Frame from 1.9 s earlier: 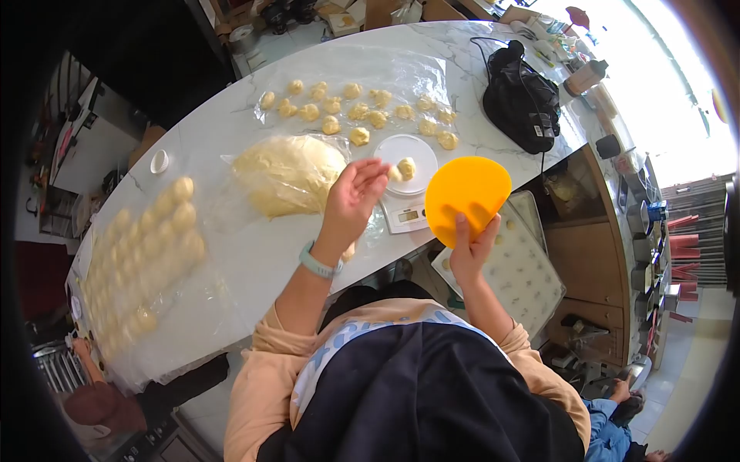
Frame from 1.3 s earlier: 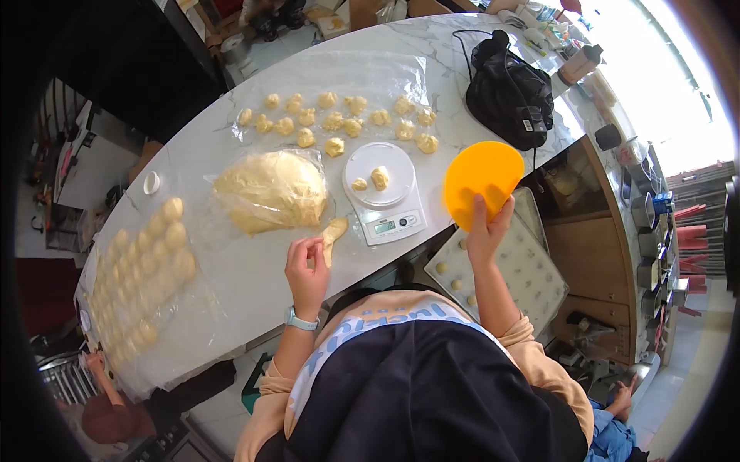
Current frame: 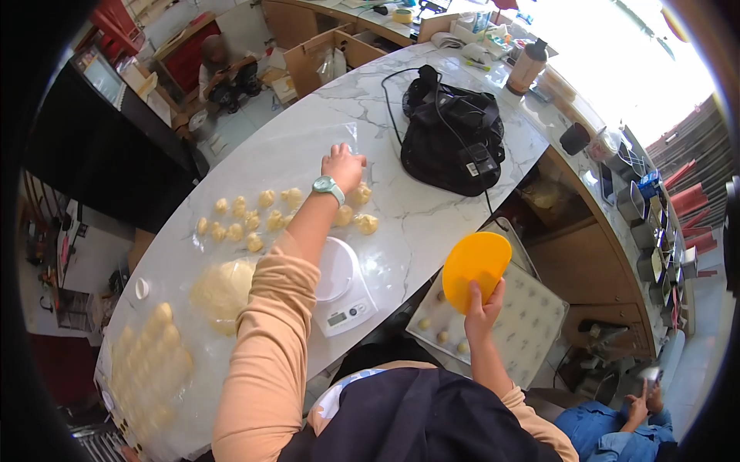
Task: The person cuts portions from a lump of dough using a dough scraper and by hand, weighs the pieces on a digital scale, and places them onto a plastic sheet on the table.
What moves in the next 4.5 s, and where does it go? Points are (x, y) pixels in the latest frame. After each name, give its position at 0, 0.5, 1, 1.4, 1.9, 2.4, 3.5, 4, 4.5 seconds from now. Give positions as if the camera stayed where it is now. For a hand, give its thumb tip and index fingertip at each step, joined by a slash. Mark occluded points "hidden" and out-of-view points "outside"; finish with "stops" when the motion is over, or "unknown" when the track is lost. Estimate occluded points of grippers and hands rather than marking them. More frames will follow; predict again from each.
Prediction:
orange dough scraper: (475, 270) (499, 274) (489, 272) (447, 263) (250, 354) (351, 291) (356, 335) (419, 303) (419, 256)
clear plastic sheet: (289, 191) (268, 193) (287, 194) (280, 192) stops
left hand: (354, 168)/(361, 167) (341, 157)/(336, 162) (360, 167)/(346, 143) (261, 300)/(261, 297) (295, 367)/(279, 363) (307, 295)/(295, 278) (285, 363)/(275, 354) (268, 298)/(281, 267) (259, 287)/(261, 280)
right hand: (476, 283)/(485, 274) (499, 283)/(508, 276) (489, 281)/(498, 272) (447, 273)/(455, 260) (275, 364)/(267, 352) (352, 308)/(363, 294) (355, 349)/(365, 340) (415, 317)/(432, 308) (419, 266)/(433, 255)

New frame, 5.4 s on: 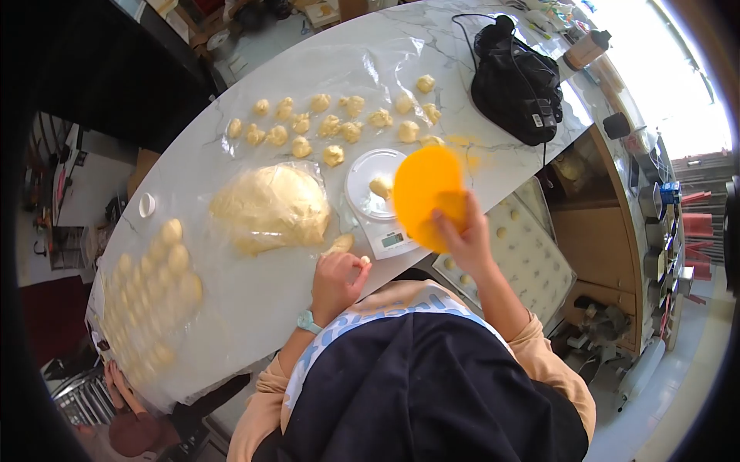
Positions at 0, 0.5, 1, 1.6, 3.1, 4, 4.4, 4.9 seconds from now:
orange dough scraper: (429, 196) (357, 255) (481, 207) (504, 186) (350, 252) (479, 195) (443, 206) (466, 175)
short dough strip: (340, 246) (330, 261) (333, 258) (335, 253) hidden (341, 246) (332, 255) (332, 255)
left hand: (365, 265)/(362, 261) (343, 275)/(337, 267) (358, 195)/(365, 190) (335, 270)/(325, 267) (349, 268)/(348, 265) (358, 270)/(358, 266) (360, 278)/(353, 268) (352, 260)/(349, 255)
right hand: (436, 215)/(444, 196) (374, 278)/(376, 262) (480, 226)/(495, 213) (503, 198)/(516, 189) (368, 275)/(371, 258) (481, 213)/(495, 202) (446, 228)/(462, 213) (472, 184)/(492, 173)

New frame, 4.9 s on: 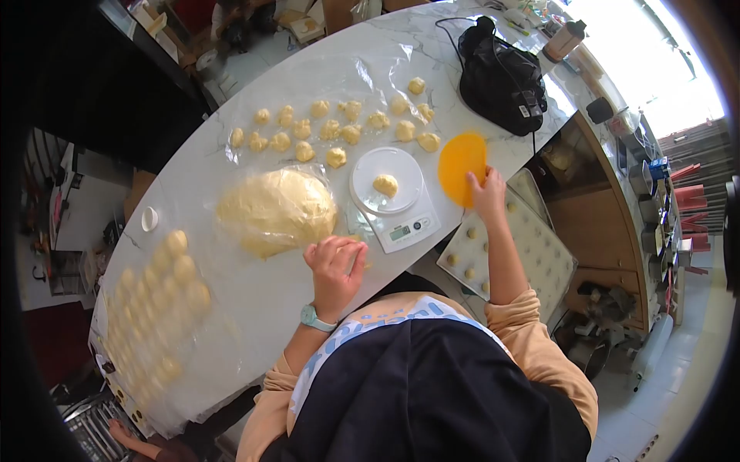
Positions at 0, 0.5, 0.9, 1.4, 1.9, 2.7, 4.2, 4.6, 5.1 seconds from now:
orange dough scraper: (462, 167) (456, 167) (456, 167) (456, 167) (456, 167) (469, 179) (482, 176) (482, 162) (385, 197)
small dough portion: (385, 185) (402, 181) (445, 101) (370, 86) stops
clear plastic sheet: (330, 106) (334, 98) (326, 96) (298, 94) (314, 92) (327, 112) stops
left hand: (365, 252)/(361, 246) (423, 109)/(415, 99) (366, 97)/(367, 102) (327, 104)/(316, 77) (386, 98)/(378, 60) (346, 263)/(319, 249) (349, 278)/(348, 267) (357, 279)/(354, 267) (351, 278)/(342, 270)
right hand: (470, 175)/(487, 162) (398, 181)/(394, 168) (449, 100)/(443, 91) (376, 82)/(374, 75) (389, 90)/(383, 73) (467, 184)/(492, 153) (497, 166)/(512, 161) (493, 152)/(507, 146) (398, 199)/(404, 173)

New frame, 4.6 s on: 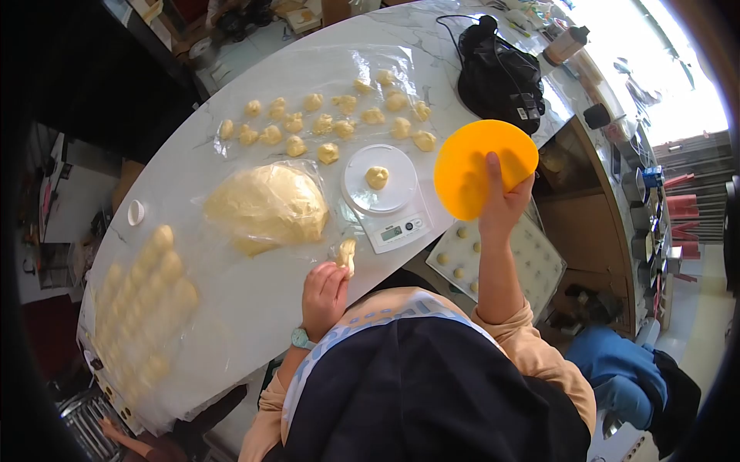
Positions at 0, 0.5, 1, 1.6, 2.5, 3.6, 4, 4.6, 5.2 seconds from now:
orange dough scraper: (484, 169) (377, 201) (339, 267) (501, 197) (486, 150) (430, 157) (444, 81) (297, 238) (425, 170)
small dough portion: (376, 177) (376, 177) (376, 177) (376, 177) (376, 177) (344, 62) (336, 79) stops
clear plastic sheet: (324, 104) (324, 104) (324, 104) (324, 104) (324, 104) (305, 109) (332, 108) (319, 106) (319, 106)
left hand: (347, 280)/(344, 268) (341, 279)/(331, 270) (329, 287)/(323, 284) (363, 165)/(367, 164) (386, 193)/(373, 172) (350, 61)/(350, 46) (310, 35)/(301, 27) (348, 277)/(332, 263) (352, 202)/(347, 190)
right hand: (493, 157)/(507, 151) (392, 201)/(399, 174) (356, 273)/(351, 252) (504, 194)/(519, 182) (489, 146)/(498, 138) (370, 151)/(365, 154) (447, 61)/(440, 66) (321, 253)/(324, 242) (446, 163)/(456, 150)

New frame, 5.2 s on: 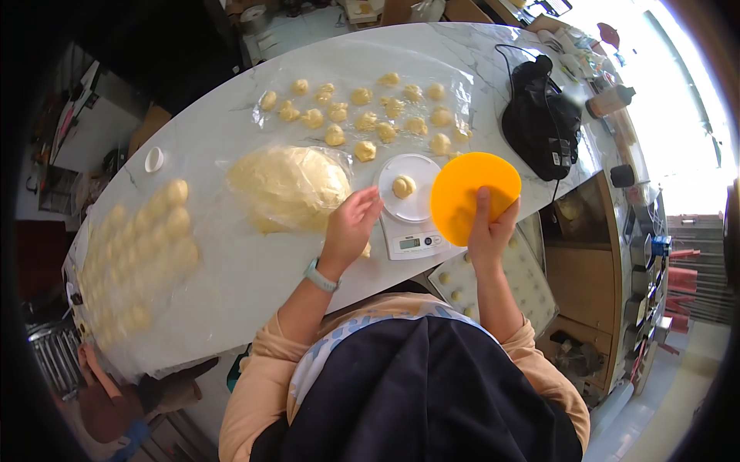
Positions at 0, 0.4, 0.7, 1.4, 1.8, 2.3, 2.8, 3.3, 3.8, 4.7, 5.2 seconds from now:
orange dough scraper: (474, 198) (498, 200) (504, 201) (523, 199) (470, 111) (420, 174) (484, 114) (511, 161) (511, 170) (511, 191) (252, 200)
short dough strip: (365, 249) (360, 254) (352, 271) (373, 274) (373, 274) (373, 274) (373, 274) (378, 268) (384, 261) (417, 189) (417, 189)
small dough portion: (402, 186) (402, 186) (402, 186) (402, 186) (416, 163) (463, 89) (435, 91) stops
clear plastic sheet: (364, 102) (364, 102) (364, 102) (364, 102) (379, 95) (338, 107) (394, 103) (366, 102) stops
clear plastic wrap: (289, 186) (289, 186) (289, 186) (289, 186) (289, 186) (289, 186) (289, 186) (289, 186) (289, 186) (283, 190) (260, 144)
left hand: (383, 205)/(379, 192) (370, 266)/(360, 249) (359, 275)/(357, 268) (396, 249)/(395, 219) (414, 168)/(425, 154) (470, 96)/(474, 87) (461, 35)/(458, 20) (379, 270)/(381, 259) (382, 276)/(383, 261) (193, 151)/(203, 156) (195, 146)/(207, 138)
right hand: (484, 192)/(495, 181) (513, 192)/(519, 186) (521, 195)/(527, 188) (540, 192)/(534, 184) (487, 99)/(475, 101) (411, 162)/(415, 161) (497, 105)/(494, 110) (532, 158)/(530, 151) unknown

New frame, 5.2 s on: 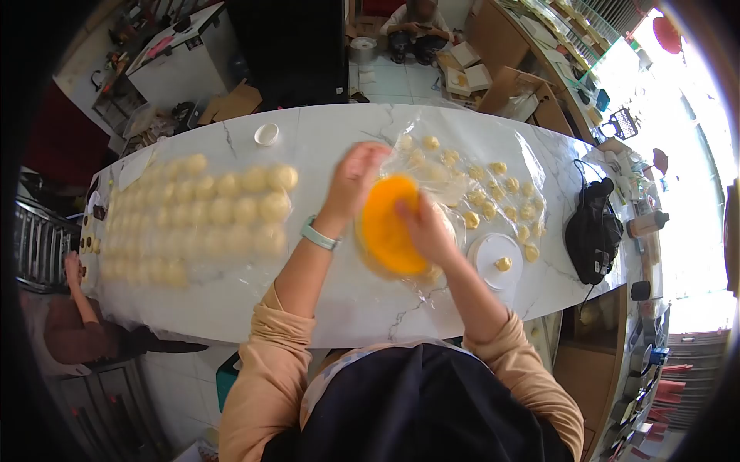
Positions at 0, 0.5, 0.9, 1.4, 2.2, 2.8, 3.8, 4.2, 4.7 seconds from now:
orange dough scraper: (394, 224) (349, 160) (370, 218) (375, 257) (544, 307) (551, 337) (464, 305) (400, 317) (556, 307)
long thick dough strip: hidden hidden hidden (353, 265) (464, 301) (484, 328) (484, 328) (491, 326) hidden
small dough portion: hidden hidden hidden hidden hidden hidden hidden (398, 332) (504, 270)
clear plastic wrap: (425, 182) (408, 200) (408, 200) (408, 200) (408, 200) (404, 227) stops
left hand: (381, 154)/(387, 153) (361, 201)/(356, 189) (357, 231)/(358, 218) (362, 281)/(353, 250) (438, 325)/(437, 283) (389, 177)/(384, 179) (415, 333)/(402, 313) (398, 336)/(398, 327) (510, 283)/(505, 258)
right hand: (398, 204)/(402, 207) (353, 175)/(358, 162) (355, 205)/(354, 187) (358, 234)/(358, 221) (555, 316)/(565, 311) (564, 344)/(571, 340) (464, 309)/(476, 284) (410, 336)/(411, 314) (557, 311)/(569, 305)

